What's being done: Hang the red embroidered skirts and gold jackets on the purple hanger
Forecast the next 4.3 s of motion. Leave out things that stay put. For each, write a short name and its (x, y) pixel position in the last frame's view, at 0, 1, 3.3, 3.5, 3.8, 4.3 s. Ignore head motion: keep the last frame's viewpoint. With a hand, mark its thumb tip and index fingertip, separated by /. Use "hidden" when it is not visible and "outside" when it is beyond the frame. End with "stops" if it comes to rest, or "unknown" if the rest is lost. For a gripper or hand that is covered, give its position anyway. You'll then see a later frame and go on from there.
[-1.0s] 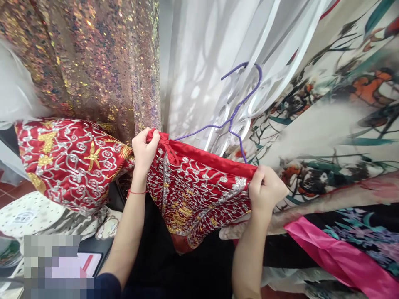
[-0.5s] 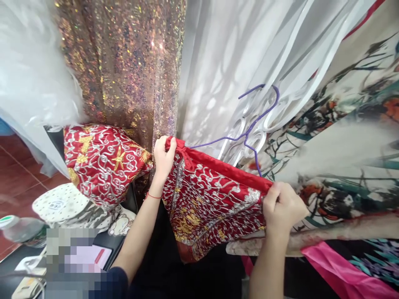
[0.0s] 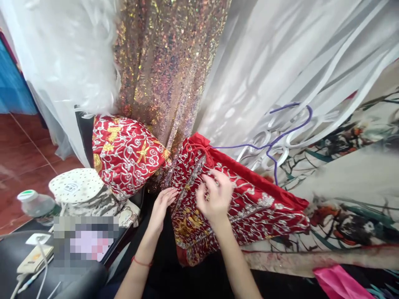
red and gold embroidered jacket: (128, 154) (112, 170) (168, 179) (173, 169) (170, 186) (168, 189)
right hand: (205, 187)/(202, 176) (129, 157)/(128, 153) unknown

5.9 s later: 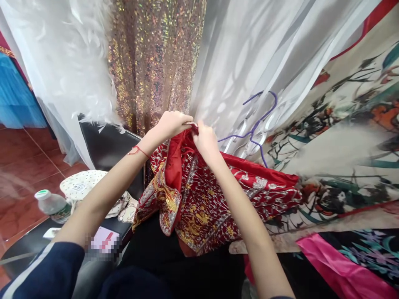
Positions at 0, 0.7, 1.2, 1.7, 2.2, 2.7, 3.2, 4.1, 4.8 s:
red and gold embroidered jacket: (165, 179) (169, 179) (160, 165) (167, 172) (175, 174) (173, 172) (175, 167) (171, 176) (169, 185)
left hand: (192, 126)/(188, 128) (184, 152)/(177, 157) (179, 120)/(176, 119) (201, 134)/(194, 139) (214, 144)/(206, 147) (216, 143)/(216, 140) (218, 145)/(211, 146) (197, 146)/(187, 146) (194, 152)/(184, 151)
right hand: (197, 132)/(195, 124) (209, 130)/(209, 127) (199, 132)/(207, 136) (214, 136)/(210, 136) (263, 140)/(255, 138) (234, 167)/(231, 167) (228, 161)/(224, 162) (242, 167)/(245, 168) (237, 171)/(238, 172)

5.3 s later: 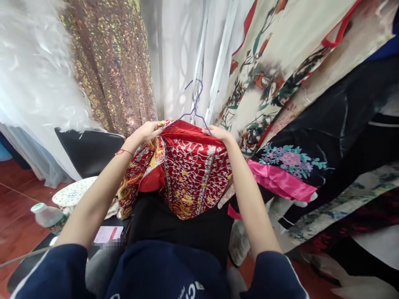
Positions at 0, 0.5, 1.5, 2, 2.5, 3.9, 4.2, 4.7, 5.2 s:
red and gold embroidered jacket: (147, 164) (148, 163) (141, 153) (143, 145) (145, 156) (168, 133) (178, 138) (174, 136) (174, 137)
left hand: (164, 129)/(164, 130) (150, 143)/(149, 141) (155, 123)/(149, 117) (148, 107)/(149, 104) (165, 118)/(166, 117) (210, 125)/(210, 116) (209, 126)/(206, 121) (207, 129)/(206, 123) (210, 134)/(209, 121)
right hand: (200, 132)/(204, 135) (201, 133)/(204, 135) (207, 132)/(207, 134) (209, 128)/(210, 131) (210, 128)/(210, 132) (246, 117)/(245, 132) (212, 146)/(220, 143) (217, 167)/(218, 156) (227, 165)/(224, 168)

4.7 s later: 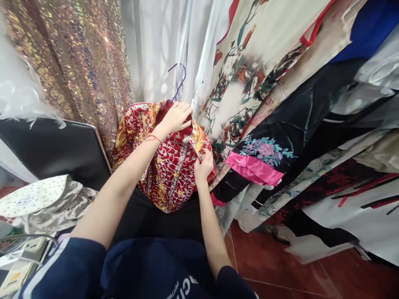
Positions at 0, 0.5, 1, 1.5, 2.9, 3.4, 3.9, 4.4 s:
red embroidered skirt: (173, 170) (176, 170) (161, 178) stops
red and gold embroidered jacket: (156, 129) (156, 130) (168, 140) (170, 145) (166, 148) (168, 152) (167, 144) (168, 142)
left hand: (191, 121)/(190, 115) (194, 127)/(193, 113) (187, 118)/(193, 113) (182, 118)/(194, 109) (127, 125)/(130, 128) (119, 131)/(122, 133) (159, 154)/(153, 155) (168, 156)/(167, 161)
right hand: (201, 160)/(202, 149) (212, 157)/(209, 160) (176, 156)/(176, 158) (171, 153)/(172, 154) (158, 128)/(158, 129) (167, 130)/(165, 135) (181, 113)/(180, 117) (173, 116)/(169, 114)

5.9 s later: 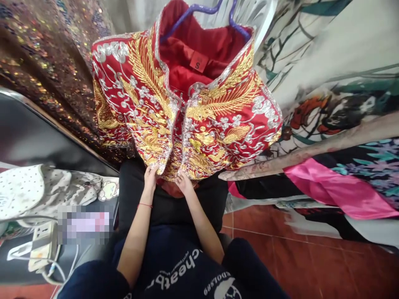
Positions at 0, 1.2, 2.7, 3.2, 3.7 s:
red and gold embroidered jacket: (184, 112) (188, 107) (193, 112) stops
left hand: (160, 164)/(157, 163) (173, 175)/(171, 177) (175, 177)/(171, 182) (178, 179)/(172, 178) (174, 178)/(171, 176)
right hand: (178, 169)/(179, 172) (175, 176)/(177, 178) (177, 180)/(180, 176) (177, 177)/(179, 176) (176, 184)/(178, 187)

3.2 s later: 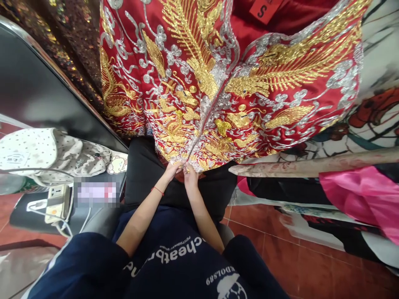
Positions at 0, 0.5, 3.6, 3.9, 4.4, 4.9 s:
red and gold embroidered jacket: (218, 91) (216, 92) (207, 94) (206, 89) (205, 100) (206, 102)
left hand: (186, 165)/(180, 162) (182, 163)/(179, 161) (190, 163)/(188, 162) (185, 150)/(184, 149) (187, 148)/(185, 149) (188, 147)/(187, 147)
right hand: (186, 162)/(187, 161) (184, 169)/(185, 172) (196, 138)/(191, 146) (192, 145)/(186, 153) (192, 140)/(187, 150) (217, 90)/(197, 106)

